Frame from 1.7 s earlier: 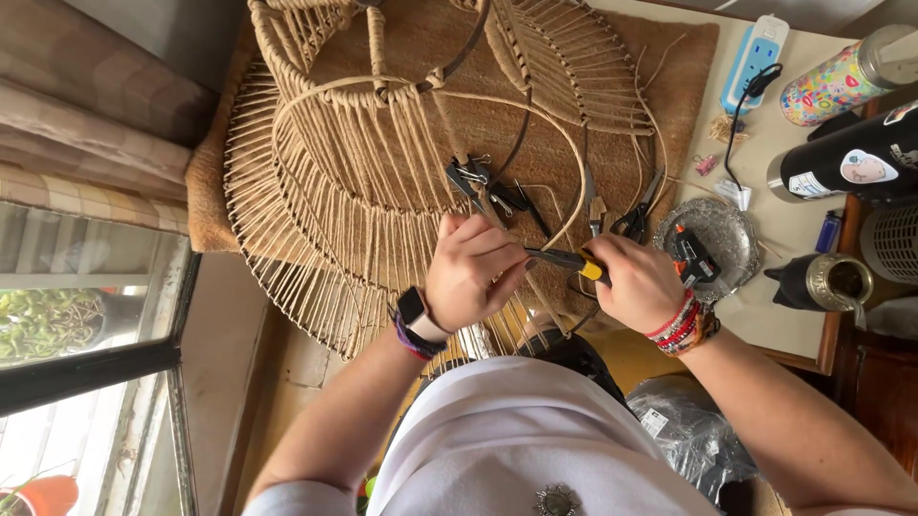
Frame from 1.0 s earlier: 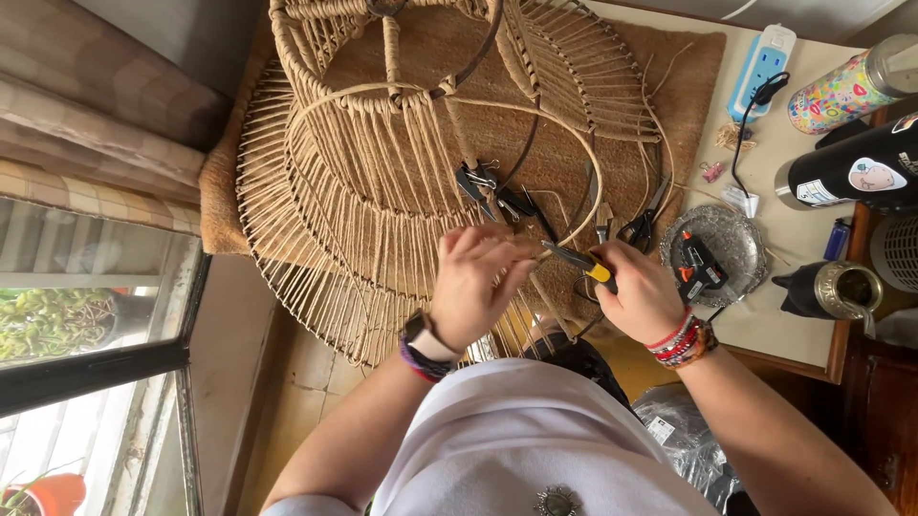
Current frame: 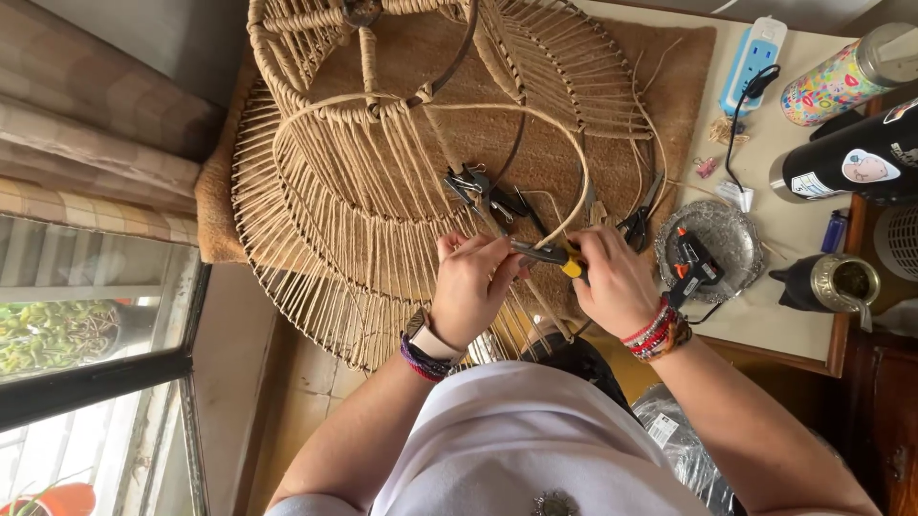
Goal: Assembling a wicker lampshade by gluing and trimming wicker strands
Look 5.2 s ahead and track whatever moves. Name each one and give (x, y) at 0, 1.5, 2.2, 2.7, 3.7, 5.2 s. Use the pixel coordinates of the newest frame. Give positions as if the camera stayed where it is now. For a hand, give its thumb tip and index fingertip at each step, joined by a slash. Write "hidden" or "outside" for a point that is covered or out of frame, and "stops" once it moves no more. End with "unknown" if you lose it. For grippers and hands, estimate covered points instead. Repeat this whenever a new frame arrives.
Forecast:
yellow and black pliers: (569, 264) (607, 199) stops
black plier stapler: (492, 196) (470, 184) (607, 230) (556, 262) (547, 260) (504, 184)
long tan wicker strand: (585, 179) (592, 149) (586, 159) (583, 152) (580, 147) (582, 168)
left hand: (520, 257)/(516, 268) (528, 230)/(530, 233) (508, 243)/(513, 247) (504, 240)/(512, 240) (505, 239)/(506, 243) (520, 254)/(525, 243)
right hand: (582, 268)/(573, 243) (491, 193)/(492, 184) (582, 282)/(573, 248) (543, 278)/(551, 252) (529, 271)/(546, 245) (511, 215)/(533, 189)

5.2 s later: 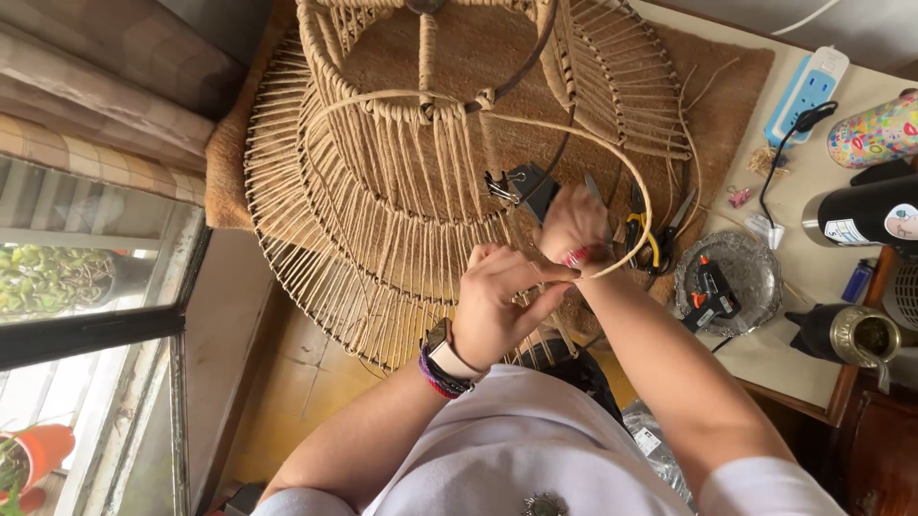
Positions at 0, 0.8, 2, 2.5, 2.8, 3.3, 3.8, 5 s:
yellow and black pliers: (640, 228) (640, 228) (635, 221) (652, 239) (591, 332) (584, 326) (586, 306) (578, 294)
long tan wicker strand: (647, 208) (602, 254) (570, 260) (563, 244) (556, 240) stops
left hand: (563, 287)/(570, 277) (568, 299)/(551, 281) (558, 338)/(551, 321) (524, 349)/(519, 328) (503, 355)/(504, 332) (501, 349)/(496, 329) (497, 346)/(493, 330) (503, 346)/(501, 329)
right hand: (538, 223)/(565, 200) (621, 326)/(605, 333) (621, 253)/(649, 239) (654, 274)/(644, 264) (641, 359)/(595, 377) (625, 351)/(602, 366) (616, 325)/(577, 314) (606, 301)/(569, 293)

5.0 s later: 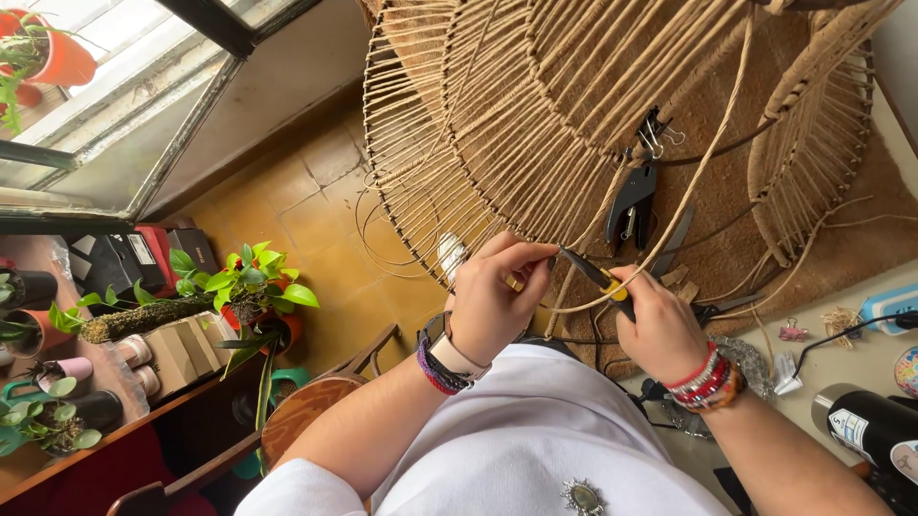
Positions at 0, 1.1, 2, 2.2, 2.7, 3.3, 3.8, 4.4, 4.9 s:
yellow and black pliers: (614, 288) (616, 308) (641, 255) stops
black and orange glue gun: (676, 385) (676, 385) (676, 385) (676, 385) (690, 380) (756, 413) (800, 431) (833, 459) (805, 473)
long tan wicker strand: (678, 209) (653, 233) (704, 269) stops
small brown paper piece: hidden hidden (711, 291) (711, 291) (720, 304) (733, 326) (756, 390) (785, 428) (782, 439)
left hand: (544, 263)/(556, 248) (565, 289)/(566, 271) (673, 326)/(678, 320) (689, 292)/(693, 297) (696, 292)/(700, 285) (736, 353)/(729, 358) (758, 392)/(755, 387) (787, 412)/(764, 420) (781, 417)/(745, 434)
right hand: (637, 310)/(612, 280) (631, 326)/(612, 309) (621, 295)/(654, 270) (660, 362)/(665, 359) (687, 389)/(704, 412) (798, 458)/(805, 439) outside/(880, 461) outside outside/(797, 497)

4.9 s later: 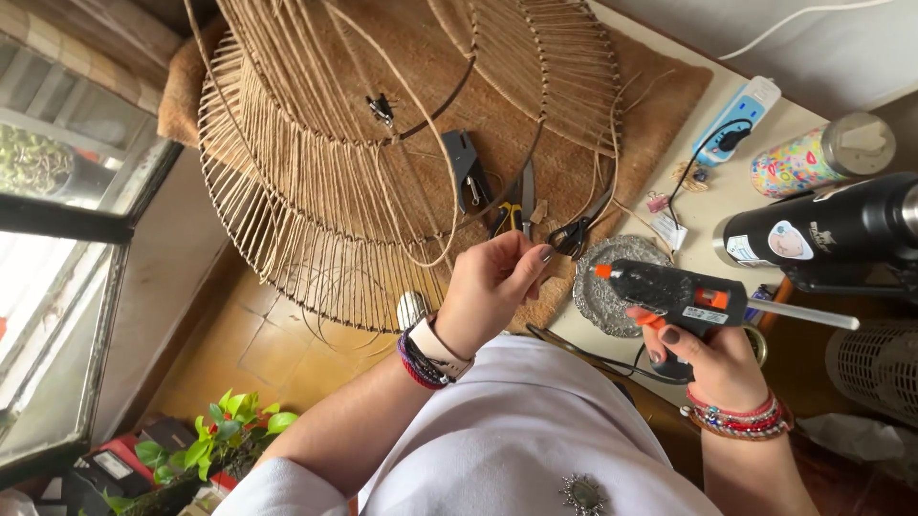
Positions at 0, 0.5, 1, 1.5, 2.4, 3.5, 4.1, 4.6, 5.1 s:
black and orange glue gun: (677, 297) (659, 310) (653, 313) (649, 315) (644, 308) (646, 289) (641, 282) (622, 288) (622, 288)
long tan wicker strand: (452, 179) (452, 179) (452, 179) (452, 179) (452, 179) (452, 179) (452, 179) (452, 179) (398, 193)
small brown paper piece: (562, 267) (558, 275) (559, 278) (558, 282) (558, 284) (570, 267) (543, 258) (365, 241) (356, 245)
left hand: (547, 249)/(536, 280) (551, 258)/(538, 290) (553, 260)/(536, 292) (554, 266)/(536, 295) (553, 270)/(541, 292) (560, 263)/(552, 282) (539, 265)/(536, 269) (365, 244)/(366, 234) (343, 247)/(350, 247)
right hand: (666, 331)/(637, 311) (655, 334)/(639, 340) (646, 333)/(639, 342) (639, 334)/(643, 355) (632, 323)/(633, 362) (636, 303)/(627, 343) (633, 280)/(620, 287) (502, 282)/(487, 247) (400, 288)/(389, 292)

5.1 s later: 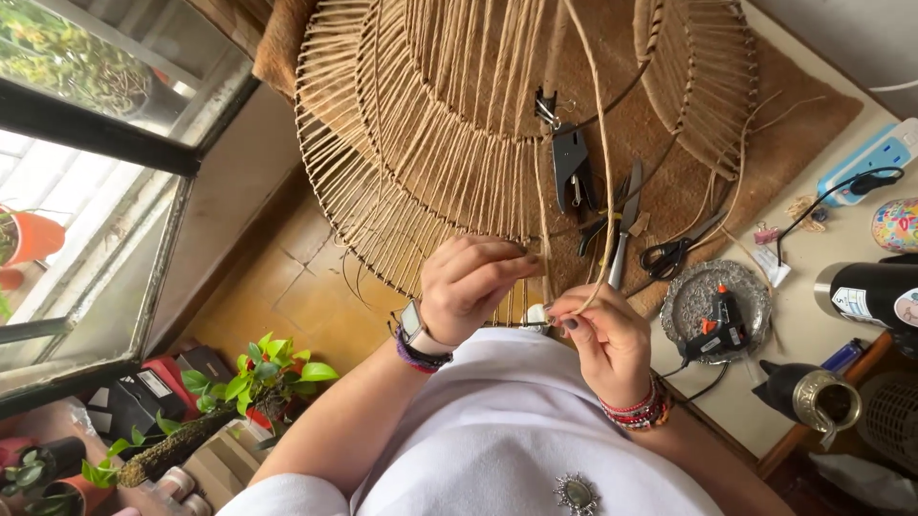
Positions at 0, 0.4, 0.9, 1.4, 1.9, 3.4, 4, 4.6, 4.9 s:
long tan wicker strand: (610, 222) (603, 223) (599, 221) (599, 217) (608, 219) (587, 228) (569, 228) (584, 212) (609, 198)
small brown paper piece: (539, 264) (549, 250) (549, 248) (552, 249) (562, 248) (565, 262) (556, 259) (597, 249) (611, 238)
left hand: (525, 264)/(536, 266) (530, 249)/(534, 251) (529, 247)/(540, 247) (533, 250)/(543, 247) (554, 254)/(550, 259) (565, 279)/(553, 257) (558, 273)/(549, 250) (590, 269)/(584, 244) (611, 260)/(599, 234)
right hand: (568, 311)/(550, 311) (570, 309)/(554, 312) (565, 315)/(550, 314) (561, 316)/(546, 314) (571, 315)/(555, 315) (558, 318)/(544, 315) (561, 259)/(558, 266) (660, 250)/(666, 246) (653, 258)/(695, 244)

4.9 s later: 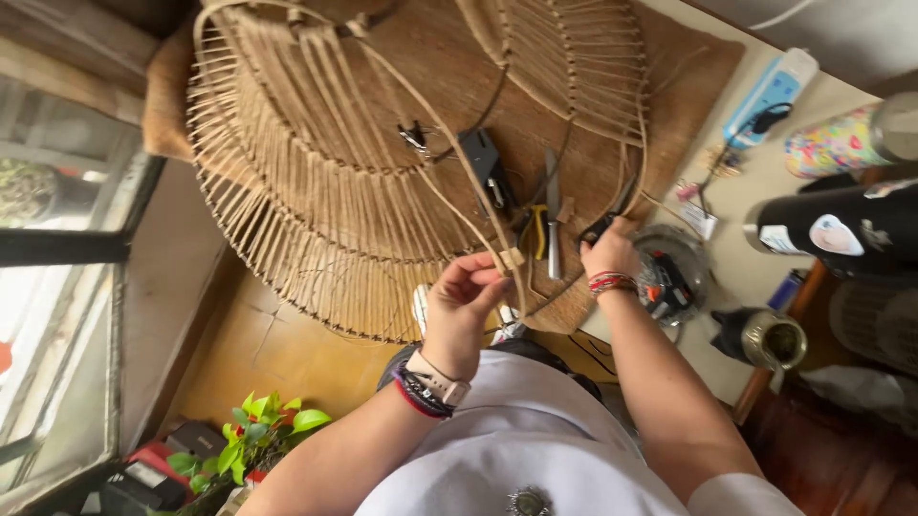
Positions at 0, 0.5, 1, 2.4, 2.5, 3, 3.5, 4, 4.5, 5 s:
black-handled scissors: (604, 222) (589, 259) (517, 306) (573, 261) (585, 242) (592, 228) stops
long tan wicker strand: (495, 222) (510, 228) (522, 234) (494, 248) (495, 244) (501, 240) (501, 241) (471, 226) (478, 218) (486, 218)
small brown paper piece: (511, 258) (501, 264) (500, 266) (480, 279) (482, 277) (487, 271) (489, 269) (497, 258) (507, 250) (495, 260)
left hand: (515, 280)/(499, 255) (505, 285)/(489, 261) (503, 291)/(486, 264) (488, 300)/(474, 276) (492, 297)/(478, 273) (497, 292)/(482, 268) (500, 291)/(487, 265) (492, 276)/(486, 258) (506, 268)/(496, 251) (498, 280)/(482, 259)
right hand: (586, 245)/(622, 222) (596, 293)/(600, 259) (500, 352)/(509, 330) (570, 290)/(582, 270) (581, 278)/(586, 261) (519, 242)/(516, 228) (518, 263)/(511, 238) (635, 313)/(655, 318) (639, 305)/(656, 296) (648, 325)/(682, 284)

